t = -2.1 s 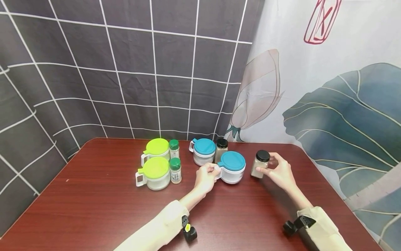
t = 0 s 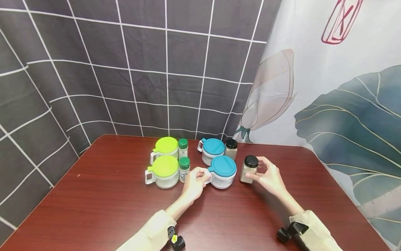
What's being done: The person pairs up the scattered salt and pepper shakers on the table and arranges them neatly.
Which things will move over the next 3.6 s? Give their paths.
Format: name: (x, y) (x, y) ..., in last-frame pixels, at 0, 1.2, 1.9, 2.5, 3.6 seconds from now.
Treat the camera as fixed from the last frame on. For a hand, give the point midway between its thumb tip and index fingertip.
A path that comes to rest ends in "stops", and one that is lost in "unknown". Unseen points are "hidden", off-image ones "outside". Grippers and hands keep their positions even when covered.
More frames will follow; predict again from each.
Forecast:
glass shaker with black cap: (249, 169) (239, 171) (236, 172) stops
left hand: (212, 174) (207, 175) (206, 176) stops
right hand: (252, 168) (242, 169) (239, 171) stops

